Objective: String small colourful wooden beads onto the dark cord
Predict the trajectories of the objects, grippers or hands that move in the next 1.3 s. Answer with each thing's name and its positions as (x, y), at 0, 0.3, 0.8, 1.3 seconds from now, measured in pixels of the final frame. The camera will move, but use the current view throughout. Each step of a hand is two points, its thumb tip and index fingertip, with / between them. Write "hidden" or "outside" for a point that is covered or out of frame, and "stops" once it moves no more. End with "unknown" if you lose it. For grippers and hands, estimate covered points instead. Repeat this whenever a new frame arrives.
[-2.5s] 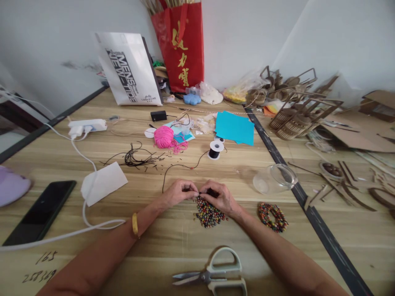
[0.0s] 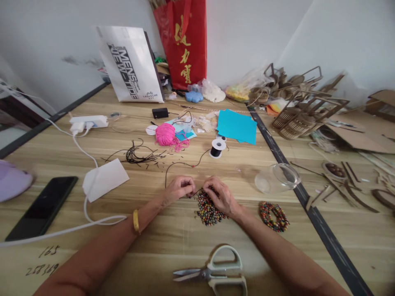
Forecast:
left hand: (198, 189)/(193, 193) (202, 193)/(198, 190) (201, 192)/(200, 187) (202, 194)/(198, 192)

